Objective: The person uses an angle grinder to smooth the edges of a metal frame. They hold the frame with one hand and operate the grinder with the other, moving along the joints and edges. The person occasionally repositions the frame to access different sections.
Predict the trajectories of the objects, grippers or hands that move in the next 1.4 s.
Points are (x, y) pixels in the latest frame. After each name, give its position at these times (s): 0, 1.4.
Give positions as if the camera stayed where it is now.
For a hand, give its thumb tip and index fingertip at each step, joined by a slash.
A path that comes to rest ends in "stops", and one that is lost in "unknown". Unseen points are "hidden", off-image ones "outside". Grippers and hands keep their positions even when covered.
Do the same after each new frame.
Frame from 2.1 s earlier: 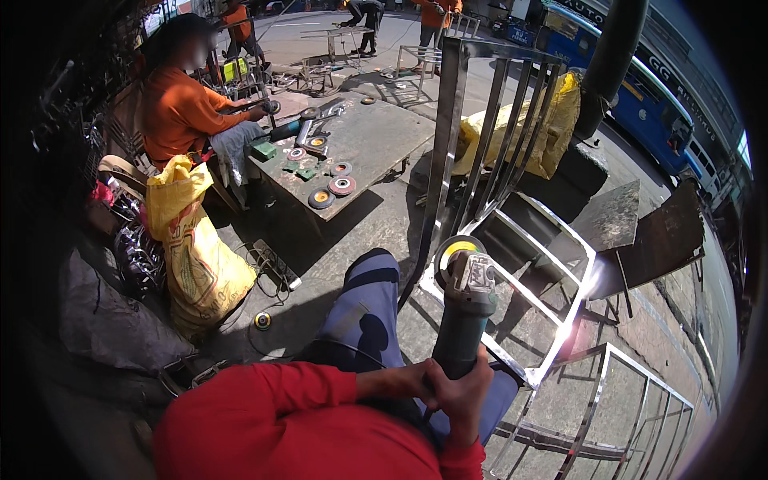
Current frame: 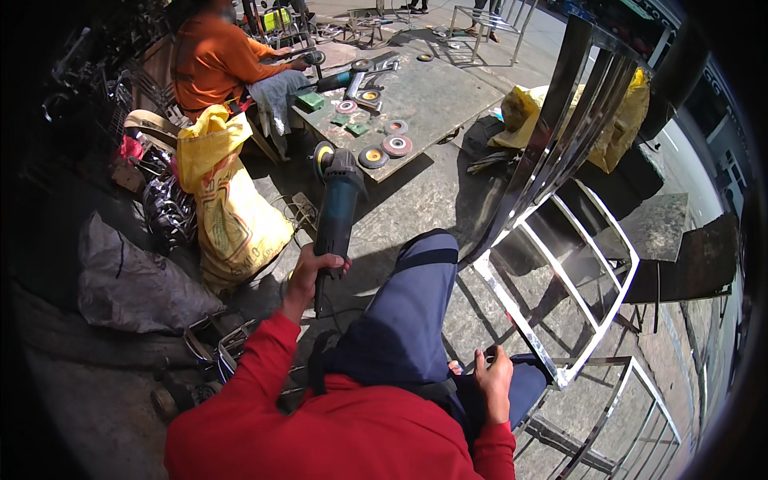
teal angle grinder with yellow disc: (338, 210) (372, 156)
left hand: (338, 259)/(342, 254) (378, 188)/(354, 176)
right hand: (479, 352)/(489, 352) (508, 381)/(520, 381)

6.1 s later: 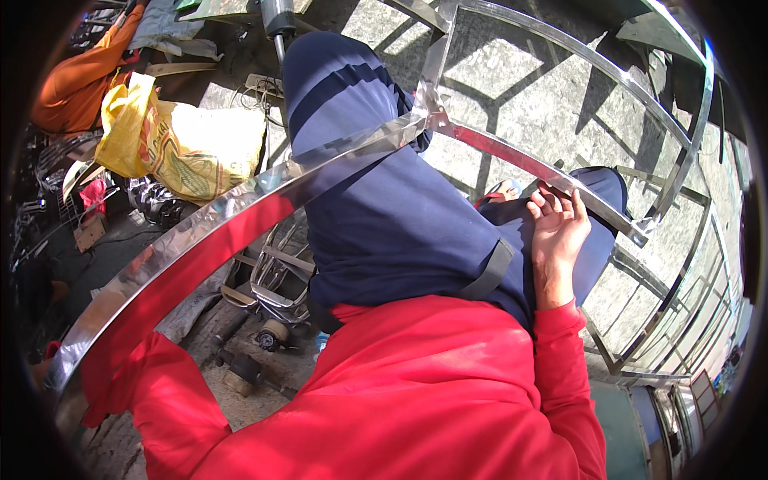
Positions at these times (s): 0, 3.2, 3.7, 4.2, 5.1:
teal angle grinder with yellow disc: (278, 14) (278, 14) (278, 14) (278, 14) outside
shiny steel chair frame: (438, 66) outside outside outside outside
right hand: (579, 189)/(555, 181) (608, 115)/(584, 104) (578, 118)/(562, 115) (571, 117)/(559, 117) (557, 134)/(553, 143)

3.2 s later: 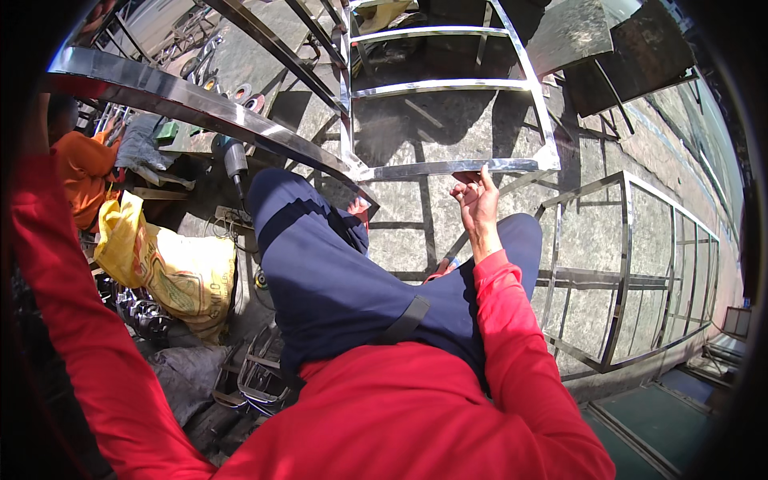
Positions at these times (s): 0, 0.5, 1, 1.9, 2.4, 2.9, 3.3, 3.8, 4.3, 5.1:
teal angle grinder with yellow disc: (235, 157) (235, 157) (235, 157) (226, 136) (232, 207) (446, 180) (579, 162) (540, 174) (485, 183) (431, 186)
right hand: (487, 166)/(466, 167) (468, 181)/(458, 184) (463, 183)/(455, 187) (456, 202)/(459, 210) (337, 248)/(336, 218) (473, 250)/(400, 221) (607, 186)/(573, 161) (558, 177)/(521, 172) (470, 189)/(472, 192) (404, 206)/(439, 205)

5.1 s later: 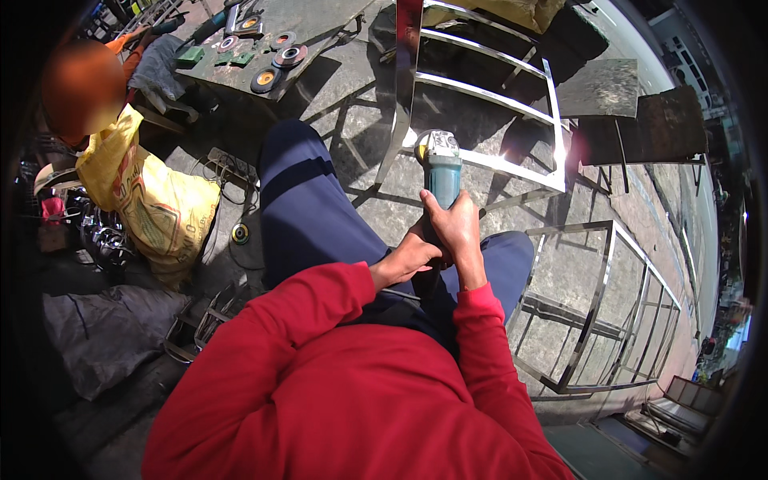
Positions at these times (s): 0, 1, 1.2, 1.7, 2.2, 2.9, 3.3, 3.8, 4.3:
teal angle grinder with yellow disc: (443, 184) (436, 171) (437, 169) (436, 169) (436, 165) (435, 170) (435, 170) (439, 165) (434, 172)
left hand: (445, 257)/(450, 224) (445, 243)/(448, 226) (449, 238)/(452, 223) (449, 238)/(453, 221) (447, 238)/(451, 217) (446, 242)/(450, 219) (446, 242)/(450, 223) (441, 234)/(449, 213) (443, 244)/(450, 223)
right hand: (426, 193)/(454, 202) (421, 186)/(446, 187) (422, 184)/(445, 183) (424, 184)/(444, 184) (420, 179)/(449, 183) (418, 186)/(449, 187) (416, 188)/(449, 187) (419, 180)/(453, 182) (414, 190)/(448, 189)

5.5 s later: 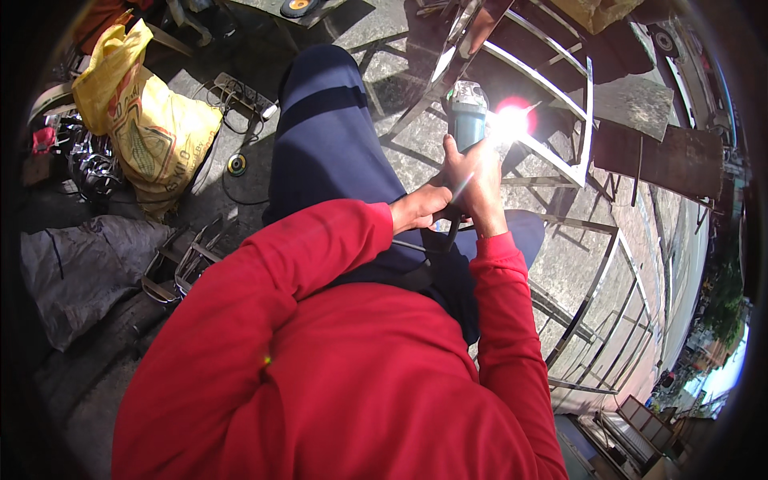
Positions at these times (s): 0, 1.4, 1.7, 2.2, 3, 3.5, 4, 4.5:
left hand: (467, 201)/(470, 187) (465, 201)/(473, 194) (469, 201)/(472, 195) (465, 200)/(475, 194) (468, 197)/(476, 182) (457, 205)/(466, 195) (475, 197)/(475, 173) (462, 190)/(472, 184)

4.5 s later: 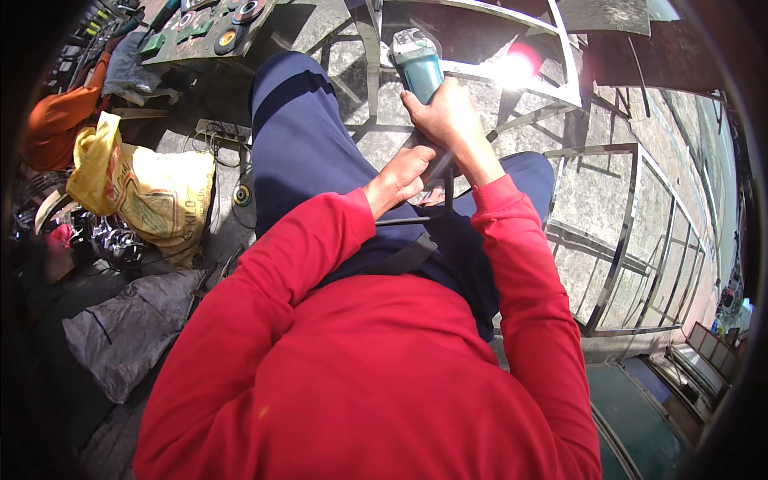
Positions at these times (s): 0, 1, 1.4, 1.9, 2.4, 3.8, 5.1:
teal angle grinder with yellow disc: (424, 79) (421, 81) (415, 87) (422, 81) (414, 88) (423, 82) (416, 94)
left hand: (440, 151)/(451, 141) (441, 156)/(453, 153) (438, 155)/(451, 154) (440, 157)/(451, 159) (440, 159)/(450, 157) (435, 160)/(447, 157) (438, 169)/(449, 165)
right hand: (406, 95)/(443, 94) (406, 100)/(445, 97) (398, 106)/(439, 100) (406, 101)/(444, 98) (397, 107)/(439, 101) (404, 101)/(446, 98) (402, 115)/(441, 109)

